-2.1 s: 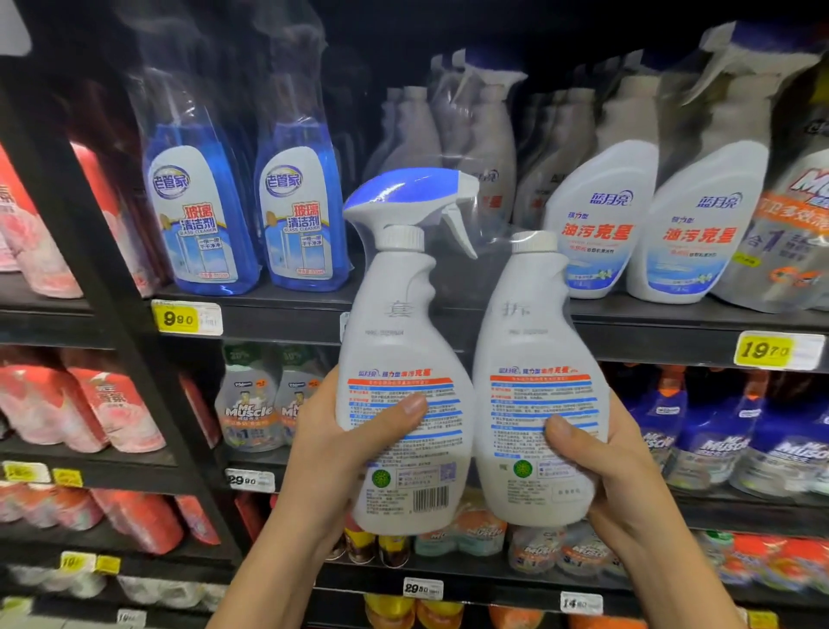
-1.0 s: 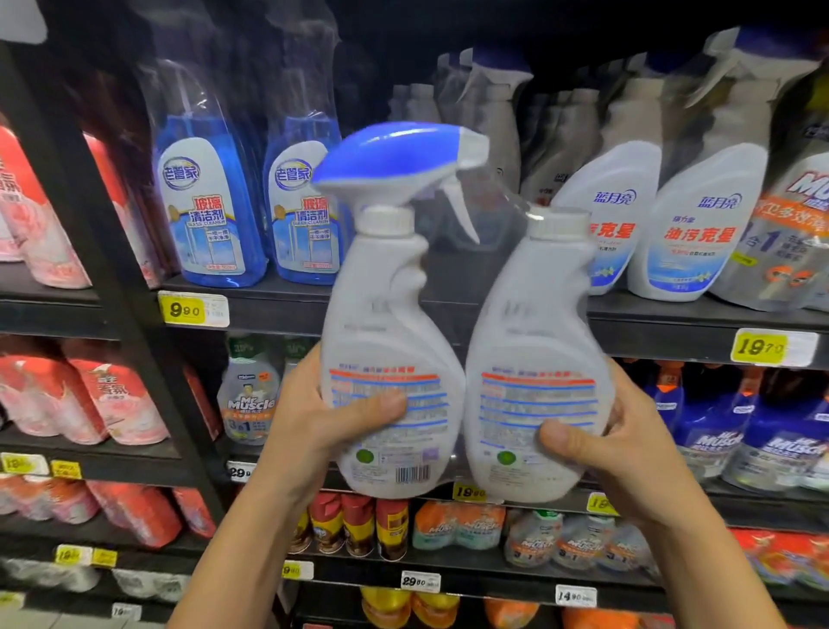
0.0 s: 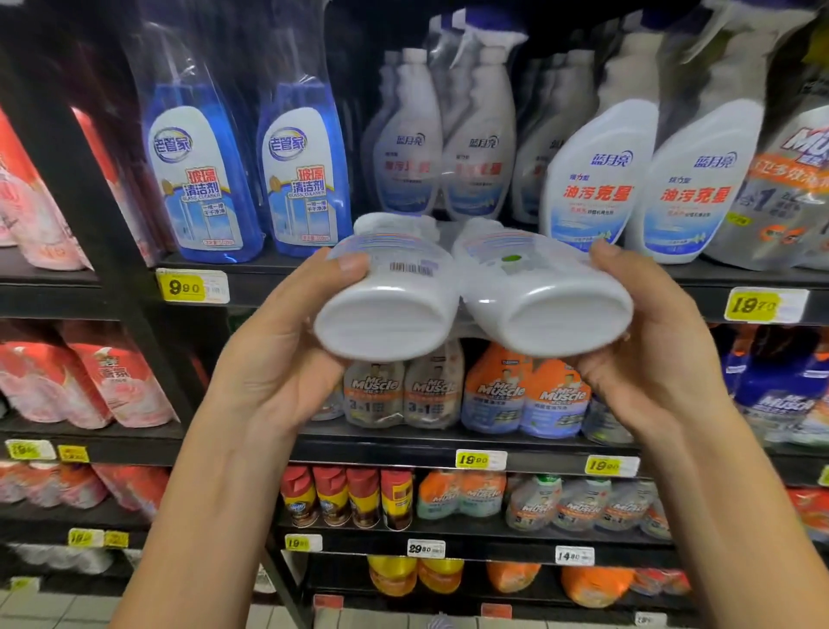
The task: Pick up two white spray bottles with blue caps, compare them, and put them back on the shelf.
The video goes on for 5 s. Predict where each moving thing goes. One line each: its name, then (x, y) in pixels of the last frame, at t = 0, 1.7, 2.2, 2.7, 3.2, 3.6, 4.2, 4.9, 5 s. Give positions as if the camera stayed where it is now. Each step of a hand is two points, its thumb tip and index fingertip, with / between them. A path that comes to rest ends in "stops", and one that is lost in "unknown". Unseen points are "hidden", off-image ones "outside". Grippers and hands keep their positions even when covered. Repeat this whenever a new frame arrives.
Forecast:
shrink-wrapped twin pack of white spray bottles: (464, 283) (470, 145) (466, 192) (464, 221) (449, 157) (458, 152) stops
left hand: (380, 275)/(391, 244) (521, 303)/(449, 186) unknown
right hand: (588, 253)/(570, 252) (478, 269)/(544, 193) unknown

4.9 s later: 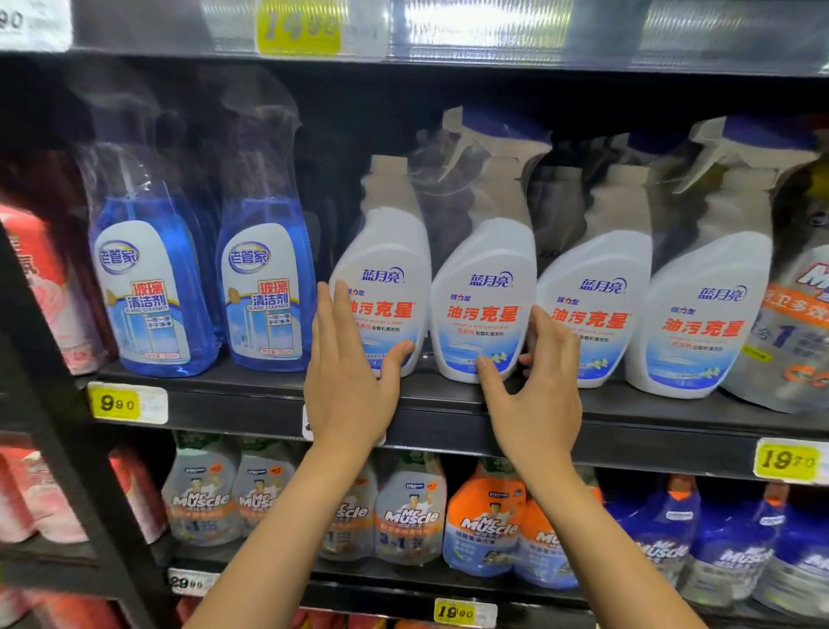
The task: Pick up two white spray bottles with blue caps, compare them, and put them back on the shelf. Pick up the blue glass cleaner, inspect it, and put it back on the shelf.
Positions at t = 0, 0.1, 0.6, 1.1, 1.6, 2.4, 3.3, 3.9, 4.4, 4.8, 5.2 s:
blue glass cleaner spray bottle: (266, 244) (266, 244) (266, 244) (267, 246) (255, 288) (248, 459) (251, 407) (246, 399) (254, 355) (188, 398) (226, 420)
left hand: (401, 339)/(334, 280) (397, 342)/(341, 288) (232, 352)/(208, 303) (239, 368)/(190, 302) (245, 409)/(204, 303) (247, 578)/(237, 456) (214, 485)/(230, 399) (173, 462)/(229, 378) (256, 563)/(227, 373) (120, 562)/(233, 438) (130, 492)/(227, 449)
right hand: (480, 357)/(530, 309) (486, 361)/(528, 314) (312, 330)/(341, 280) (233, 263)/(286, 227) (237, 291)/(270, 258) (258, 398)/(287, 354) (264, 421)/(260, 385) (282, 367)/(264, 362) (237, 424)/(268, 363) (212, 453)/(259, 354) (196, 461)/(289, 393)

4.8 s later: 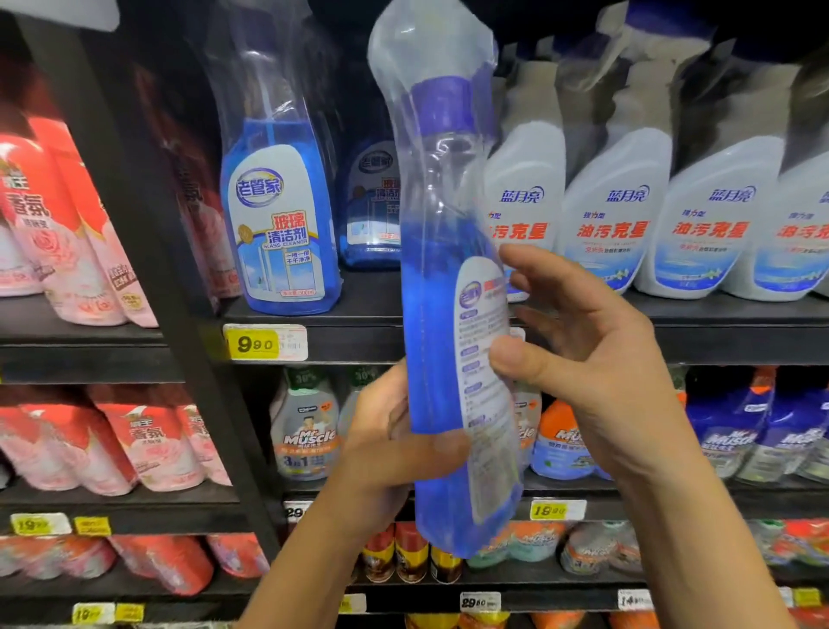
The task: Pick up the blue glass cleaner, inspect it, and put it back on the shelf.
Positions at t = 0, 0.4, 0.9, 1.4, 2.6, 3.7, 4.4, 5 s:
blue glass cleaner spray bottle: (453, 305) (486, 324) (490, 379) (481, 394) (461, 403) (531, 436) (502, 428) (452, 294)
left hand: (486, 435)/(492, 340) (442, 387)/(474, 354) (516, 491)/(479, 394) (499, 479)/(485, 412) (474, 470)/(458, 390) (512, 522)/(482, 403) (512, 474)/(494, 418) (429, 297)/(468, 299)
right hand: (496, 350)/(495, 263) (475, 360)/(523, 299) (477, 315)/(504, 259) (455, 290)/(478, 265) (471, 357)/(476, 288) (568, 386)/(489, 347) (518, 292)/(505, 295) (488, 264)/(472, 273)

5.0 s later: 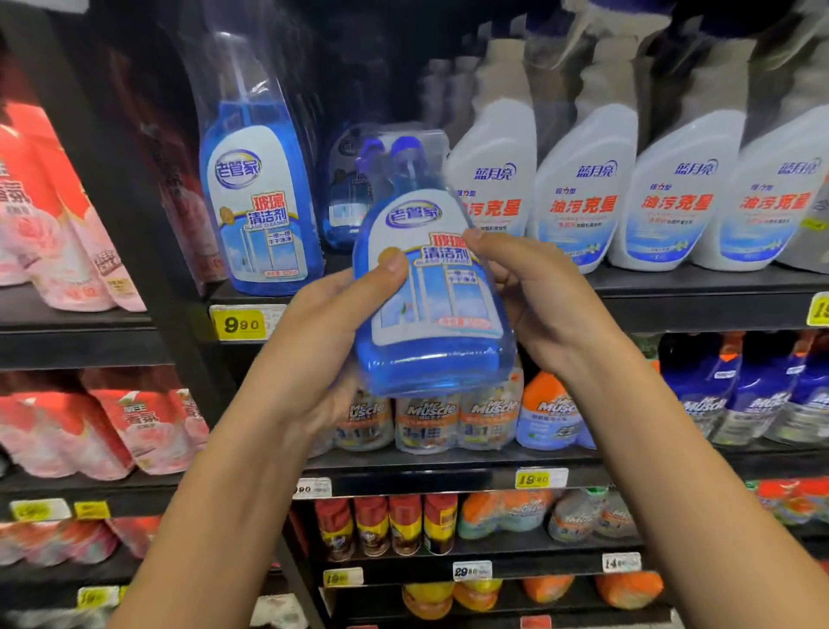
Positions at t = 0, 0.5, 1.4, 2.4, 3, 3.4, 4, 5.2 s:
blue glass cleaner spray bottle: (425, 266) (406, 238) (393, 126) (364, 170) (376, 151) (367, 146) (366, 147) (357, 147)
blue glass cleaner spray bottle: (256, 156) (256, 156) (256, 156) (255, 162) (251, 175) (233, 243) (244, 272) (406, 317)
left hand: (400, 266)/(438, 269) (371, 226)/(418, 228) (290, 252)/(208, 191) (307, 249)/(227, 202) (303, 277)/(236, 240) (288, 343)/(237, 291) (295, 366)/(246, 312) (403, 397)/(389, 336)
right hand: (461, 238)/(445, 246) (452, 201)/(428, 216) (371, 195)/(416, 149) (365, 214)/(424, 125) (369, 174)/(430, 96) (362, 188)/(425, 112) (362, 201)/(421, 125) (452, 270)/(456, 227)

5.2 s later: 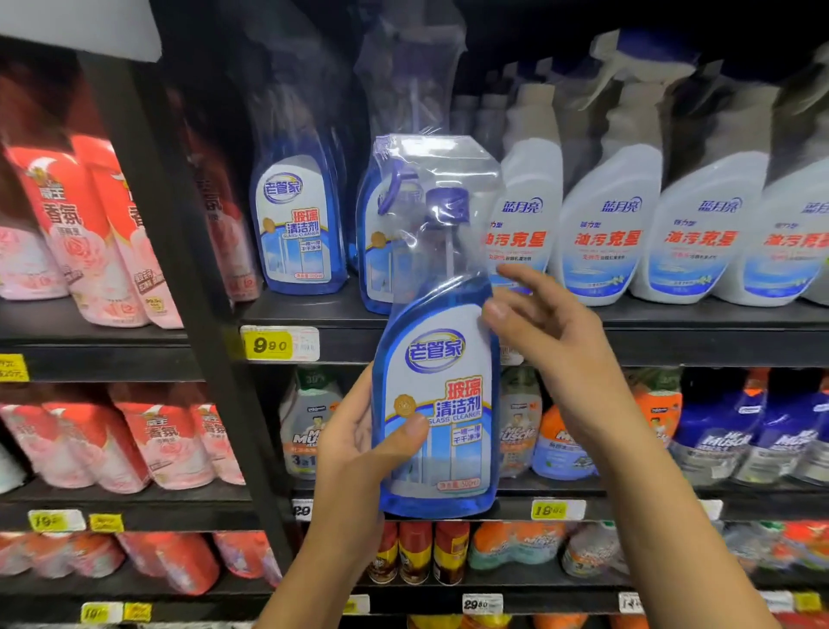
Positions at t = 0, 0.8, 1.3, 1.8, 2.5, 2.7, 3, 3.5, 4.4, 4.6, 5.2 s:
blue glass cleaner spray bottle: (438, 348) (455, 332) (438, 369) (452, 363) (470, 346) (466, 329) (488, 320) (508, 338) (643, 510) (640, 494) (593, 478)
left hand: (432, 426)/(417, 363) (432, 422)/(423, 353) (424, 427)/(417, 386) (436, 443)/(429, 377) (451, 394)/(470, 353) (441, 362)/(463, 332) (453, 337)/(480, 316) (453, 342)/(499, 351) (573, 535)/(624, 491) (581, 568)/(570, 448) (630, 616)/(597, 459)
right hand: (485, 303)/(485, 260) (446, 310)/(469, 254) (449, 415)/(456, 323) (454, 401)/(473, 342) (514, 297)/(489, 303) (515, 359)/(486, 349) (549, 330)/(506, 340) (571, 308)/(516, 310) (686, 489)/(595, 413) (687, 552)/(637, 408) outside/(632, 533)

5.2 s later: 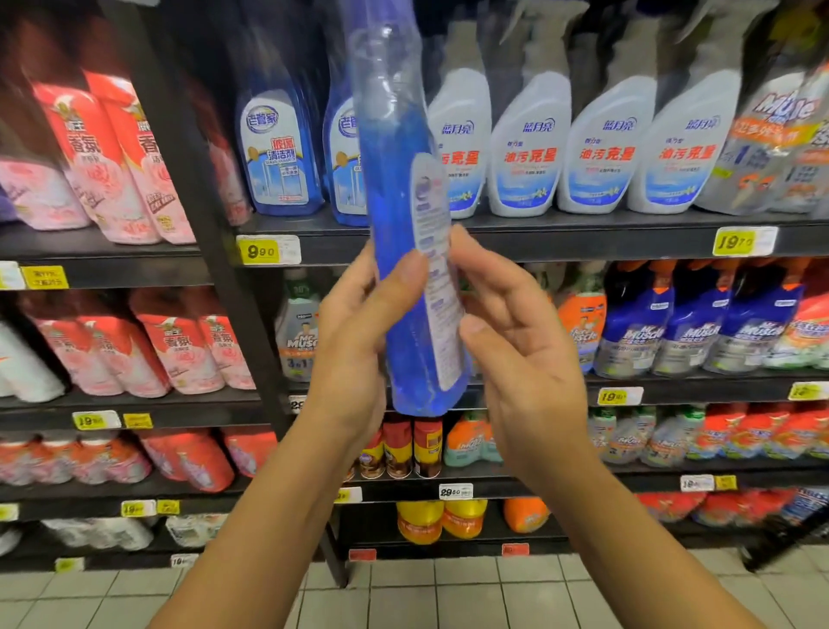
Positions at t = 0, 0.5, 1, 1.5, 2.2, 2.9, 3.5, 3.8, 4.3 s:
blue glass cleaner spray bottle: (408, 208) (381, 233) (344, 229) (303, 176) (275, 205) (269, 109) (279, 108) stops
left hand: (422, 265)/(436, 230) (345, 250)/(387, 238) (298, 250)/(338, 244) (311, 255)/(289, 204) (257, 182)/(297, 204) (275, 193)/(254, 144) (274, 185)/(246, 142) (271, 184)/(242, 143) (270, 198)/(248, 163)
right hand: (448, 323)/(443, 255) (396, 314)/(441, 236) (400, 284)/(393, 246) (328, 277)/(346, 219) (290, 252)/(294, 213) (278, 172)/(311, 139) (280, 175)/(329, 139) (287, 179)/(329, 141) (328, 205)/(335, 171)

